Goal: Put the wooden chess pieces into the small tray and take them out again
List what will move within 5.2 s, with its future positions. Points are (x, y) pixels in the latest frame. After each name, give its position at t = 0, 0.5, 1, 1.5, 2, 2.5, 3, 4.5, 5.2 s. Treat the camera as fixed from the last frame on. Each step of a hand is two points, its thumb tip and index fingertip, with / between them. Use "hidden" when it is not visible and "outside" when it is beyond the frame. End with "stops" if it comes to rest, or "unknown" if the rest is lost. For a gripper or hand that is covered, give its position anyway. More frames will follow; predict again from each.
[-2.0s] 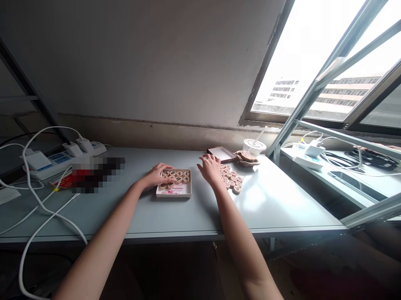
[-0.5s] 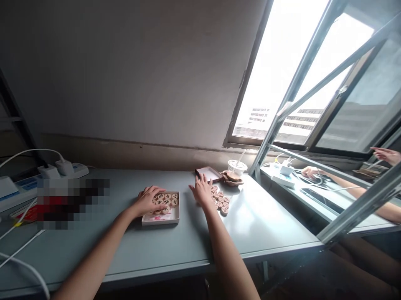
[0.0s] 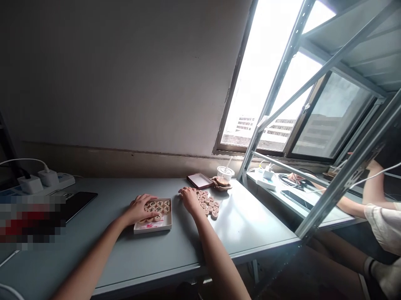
round wooden chess piece: (182, 195) (164, 218) (166, 218) (166, 218) (166, 218) (166, 218) (166, 218) hidden hidden
round wooden chess piece: hidden (193, 208) (192, 214) (192, 218) (180, 219) (149, 227) (139, 228) hidden hidden
left hand: (157, 215)/(157, 202) (157, 215)/(158, 203) (157, 214)/(157, 203) (157, 213)/(157, 202) (150, 203)/(149, 199) (148, 203)/(149, 202) (148, 203)/(148, 203) (149, 205)/(150, 202) (150, 206)/(150, 197)
right hand: (182, 196)/(179, 195) (162, 220)/(165, 219) (180, 210)/(179, 205) (191, 218)/(189, 205) (179, 222)/(178, 216) (146, 227)/(145, 228) (169, 213)/(166, 210) (149, 223)/(149, 225) (155, 225)/(148, 231)

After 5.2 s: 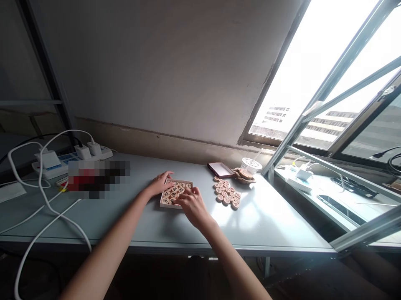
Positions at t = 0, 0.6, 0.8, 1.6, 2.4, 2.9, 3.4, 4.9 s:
round wooden chess piece: hidden hidden (213, 192) (186, 204) hidden hidden hidden hidden
round wooden chess piece: hidden hidden hidden hidden (210, 199) (187, 199) (189, 203) (187, 203)
left hand: (174, 183)/(174, 176) (182, 196)/(181, 179) (182, 194)/(181, 179) (182, 195)/(181, 180) (180, 199)/(181, 179) (180, 199)/(181, 180) (181, 197)/(181, 180) (174, 179)/(171, 181)
right hand: (179, 201)/(173, 204) (213, 187)/(216, 179) (214, 192)/(211, 189) (186, 205)/(185, 201) (211, 201)/(211, 197) (189, 199)/(189, 197) (190, 208)/(189, 201) (213, 180)/(208, 177)

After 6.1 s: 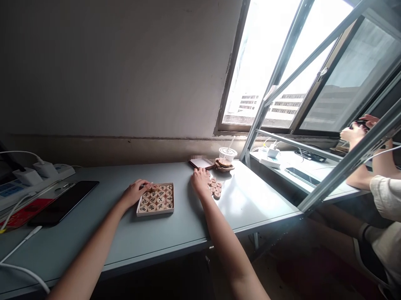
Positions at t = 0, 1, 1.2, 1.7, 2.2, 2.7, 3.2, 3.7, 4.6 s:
round wooden chess piece: hidden (167, 178) (162, 185) (162, 187) (162, 187) (162, 187) (162, 187) (162, 187) hidden
round wooden chess piece: hidden (191, 177) (191, 177) (183, 181) (172, 186) (169, 187) (169, 184) stops
left hand: (151, 183)/(151, 186) (153, 185)/(152, 187) (154, 185)/(152, 186) (150, 183)/(151, 184) (145, 188)/(137, 198) (145, 193)/(138, 200) (146, 192)/(139, 198) (146, 193)/(138, 198) (147, 188)/(139, 198)
right hand: (194, 174)/(193, 173) (169, 179)/(166, 176) (164, 185)/(162, 183) (190, 176)/(187, 175) (170, 187)/(174, 184) (167, 187)/(171, 184) (169, 185)/(170, 182) (179, 179)/(179, 175) (154, 190)/(151, 184)

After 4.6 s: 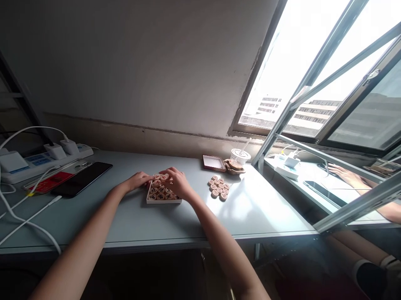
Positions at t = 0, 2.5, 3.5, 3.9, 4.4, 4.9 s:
round wooden chess piece: hidden (180, 181) (170, 184) hidden hidden hidden
round wooden chess piece: hidden hidden hidden (216, 195) (188, 176) (180, 178)
left hand: (156, 177)/(147, 186) (158, 185)/(146, 187) unknown
right hand: (161, 181)/(159, 174) (172, 181)/(177, 183) (217, 193)/(215, 192) (217, 194)/(218, 195) (187, 179)/(188, 177) (178, 179)/(179, 177)

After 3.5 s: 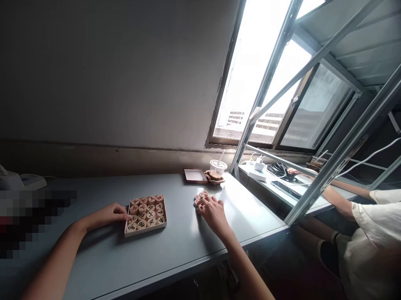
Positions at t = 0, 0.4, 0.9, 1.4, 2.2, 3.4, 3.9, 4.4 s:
round wooden chess piece: hidden (200, 210) (170, 196) (162, 199) stops
round wooden chess piece: hidden hidden hidden hidden (196, 197) (167, 201) stops
round wooden chess piece: hidden hidden hidden hidden hidden (197, 203) (190, 201) (184, 199)
right hand: (201, 208)/(199, 207) (202, 208)/(202, 209) (169, 199)/(171, 196) (160, 200)/(161, 198) (194, 197)/(195, 195) (167, 198)/(168, 199) (194, 189)/(193, 187) (184, 198)/(184, 198)

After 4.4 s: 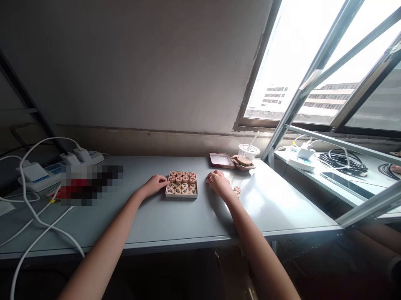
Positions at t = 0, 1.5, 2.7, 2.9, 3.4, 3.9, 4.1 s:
round wooden chess piece: (209, 181) (171, 184) hidden hidden hidden hidden hidden
round wooden chess piece: hidden hidden hidden hidden hidden (220, 187) (199, 181)
left hand: (170, 182)/(163, 188) (173, 184)/(164, 191) (171, 191)/(163, 197) stops
right hand: (209, 180)/(209, 180) (200, 177)/(200, 175) (194, 187)/(195, 182) (185, 186)/(184, 181) (192, 183)/(189, 180) (222, 187)/(219, 189) (200, 183)/(201, 181)

